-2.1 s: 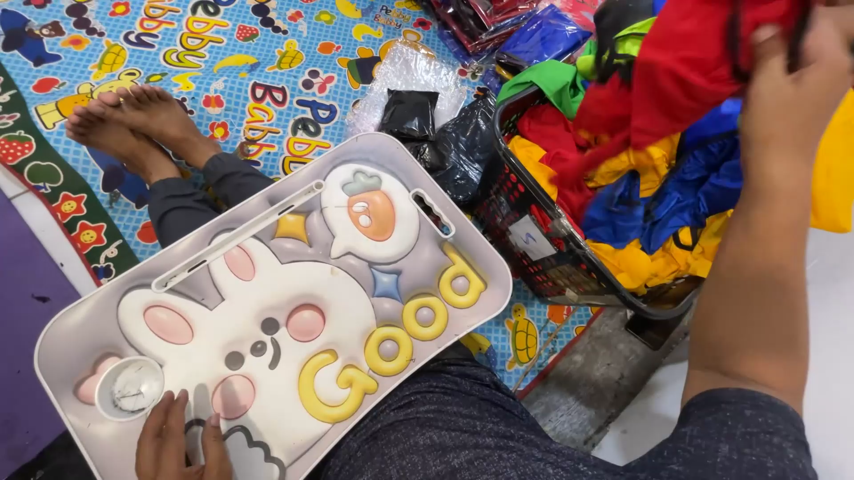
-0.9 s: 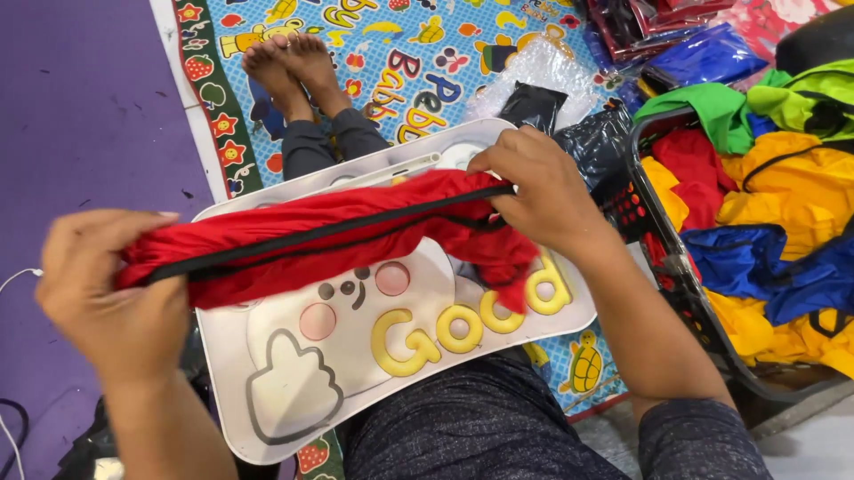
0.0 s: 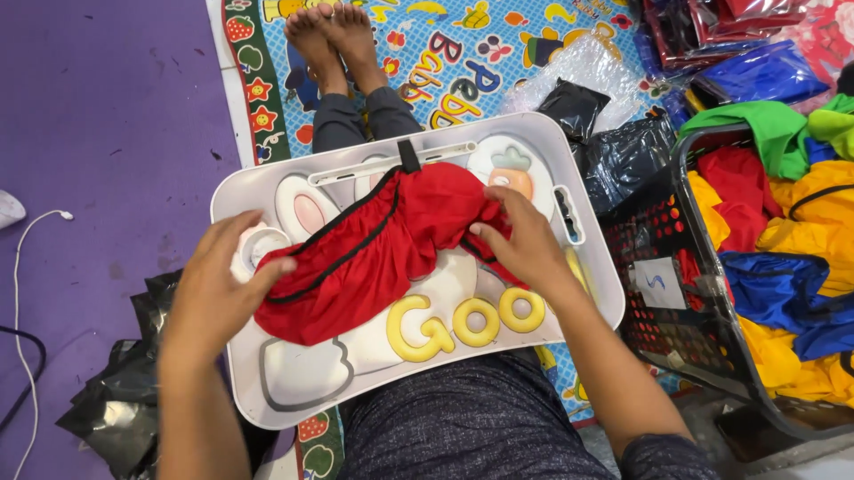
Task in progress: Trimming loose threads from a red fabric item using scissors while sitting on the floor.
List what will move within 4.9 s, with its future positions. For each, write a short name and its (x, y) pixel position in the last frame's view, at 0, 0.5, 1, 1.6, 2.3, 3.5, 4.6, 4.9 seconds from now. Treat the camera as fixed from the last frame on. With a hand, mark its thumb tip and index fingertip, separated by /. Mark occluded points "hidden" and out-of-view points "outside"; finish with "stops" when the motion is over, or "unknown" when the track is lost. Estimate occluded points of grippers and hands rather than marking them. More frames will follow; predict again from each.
red fabric cover with black trim: (380, 247) (404, 270) (385, 248) (404, 265) (386, 228) (360, 225) (359, 229) (371, 240)
left hand: (292, 264)/(259, 216) (409, 241)/(412, 223) (379, 235)/(400, 218) (404, 258)/(396, 213) (391, 254)/(352, 195) (328, 221)/(260, 189) (174, 241)/(121, 204) (191, 225)/(146, 196)
right hand: (479, 231)/(487, 195) (554, 236)/(530, 227) (515, 241)/(516, 212) (485, 264)/(491, 272) (431, 257)/(428, 240) (487, 297)/(475, 278) (619, 231)/(633, 211) (615, 221)/(624, 203)

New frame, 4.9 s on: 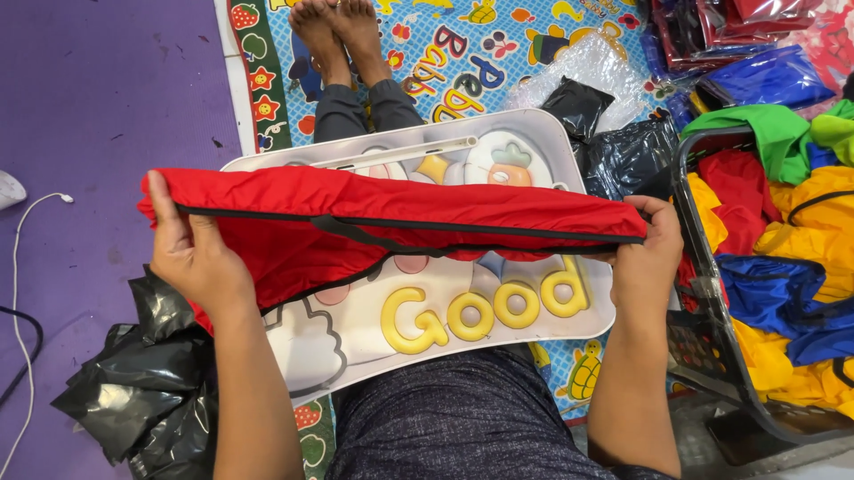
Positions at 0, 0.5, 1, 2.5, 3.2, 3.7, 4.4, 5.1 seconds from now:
red fabric cover with black trim: (374, 227) (398, 240) (368, 240) (376, 239) (374, 250) (365, 254) (355, 258) (368, 260)
left hand: (197, 206)/(153, 175) (332, 245)/(306, 195) (443, 244)/(454, 234) (392, 252)/(404, 265) (361, 260)/(379, 257) (400, 269)/(388, 254) (384, 263)/(383, 255) (316, 272)/(333, 283)
right hand: (620, 218)/(630, 199) (550, 197)/(563, 183) (511, 214)/(544, 183) (432, 277)/(428, 250) (430, 295)/(450, 253) (437, 268)/(441, 256) (447, 257)/(436, 267) (482, 252)/(482, 258)

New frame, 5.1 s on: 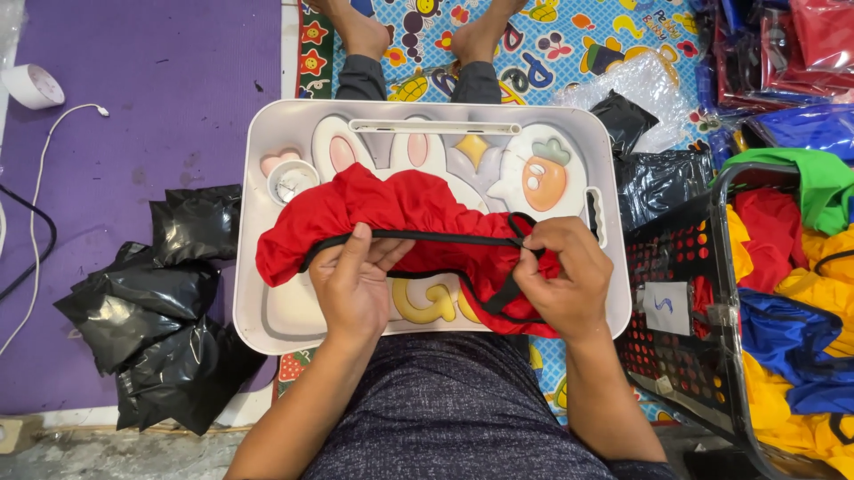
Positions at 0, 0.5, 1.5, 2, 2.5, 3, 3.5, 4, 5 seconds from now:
red fabric cover with black trim: (414, 227) (404, 222) (410, 190) (424, 190) (425, 163) (441, 202) (448, 204) (456, 195) (444, 204)
left hand: (359, 230)/(373, 243) (399, 245)/(419, 254) (347, 204)/(363, 212) (344, 207)/(358, 239) (342, 181)/(342, 181) (436, 221)/(431, 227) (385, 206)/(392, 217) (435, 224)/(431, 229) (444, 220)/(430, 216)
right hand: (526, 241)/(526, 245) (466, 260)/(474, 242) (516, 215)/(525, 218) (519, 207)/(511, 214) (593, 198)/(581, 185) (509, 233)/(513, 220) (544, 223)/(540, 230) (475, 235)/(474, 229) (494, 251)/(488, 252)

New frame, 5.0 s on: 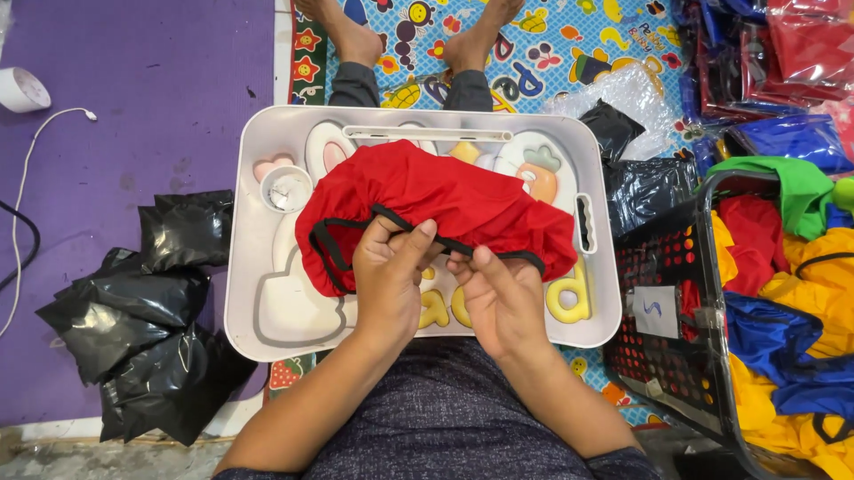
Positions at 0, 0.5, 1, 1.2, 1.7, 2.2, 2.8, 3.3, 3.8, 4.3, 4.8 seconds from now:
left hand: (433, 223)/(419, 218) (388, 220)/(385, 226) (428, 238)/(425, 246) (424, 240)/(424, 253) (373, 227)/(378, 254) (383, 232)/(399, 250) (374, 240)/(387, 255) (376, 238)/(389, 260) (455, 260)/(466, 263) (438, 273)/(429, 256) (424, 254)/(441, 248)
right hand: (483, 253)/(476, 254) (519, 239)/(515, 246) (470, 254)/(462, 260) (481, 250)/(484, 231) (544, 238)/(536, 251) (536, 236)/(529, 245) (509, 244)/(511, 257) (540, 236)/(551, 263) (472, 246)/(474, 232) (501, 241)/(496, 234) (508, 239)/(504, 230)

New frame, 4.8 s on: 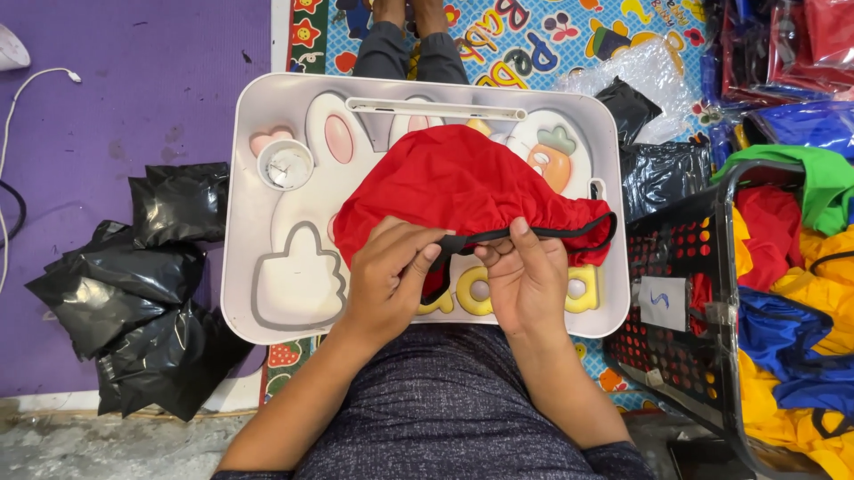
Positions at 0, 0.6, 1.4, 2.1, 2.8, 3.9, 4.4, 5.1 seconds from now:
red fabric cover with black trim: (460, 197) (462, 198) (456, 204) (456, 212) (464, 214) (489, 210) (470, 218) (467, 218)
left hand: (435, 239)/(453, 233) (449, 258)/(456, 244) (424, 241)/(440, 235) (435, 249)/(445, 241) (436, 253)/(440, 243) (427, 220)/(423, 229) (431, 222)/(432, 222) (437, 228)/(438, 228)
right hand: (522, 225)/(517, 215) (474, 250)/(488, 219) (486, 247)/(491, 230) (494, 233)/(495, 229) (440, 250)/(444, 236) (693, 301)/(657, 277) (612, 290)/(598, 291) (600, 317)/(596, 312)

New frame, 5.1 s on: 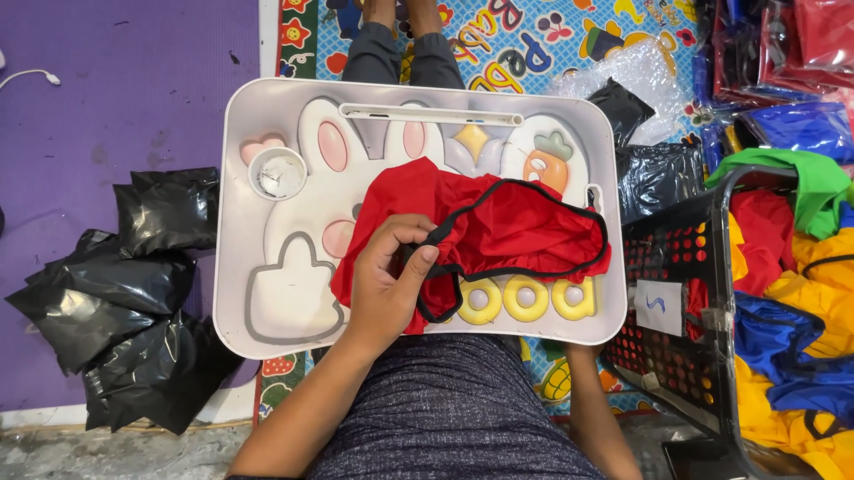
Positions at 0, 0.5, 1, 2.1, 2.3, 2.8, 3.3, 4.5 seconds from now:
red fabric cover with black trim: (467, 233) (464, 244) (455, 269) (434, 263) stops
pink-handled scissors: hidden hidden (629, 253) (503, 295) (501, 294) (507, 296) (525, 296) (539, 299)
left hand: (436, 244)/(438, 244) (425, 254)/(429, 258) (418, 245)/(427, 252) (430, 271)/(425, 257) (429, 272)/(426, 258) (431, 277)/(429, 268) (428, 273)/(424, 262) (414, 267)/(419, 253)
right hand: (592, 321)/(587, 316) (608, 315)/(607, 305) (615, 301)/(616, 286) (517, 364)/(524, 317) (512, 364)/(523, 318) (528, 356)/(530, 320) (516, 370)/(536, 316) (532, 363)/(546, 320)

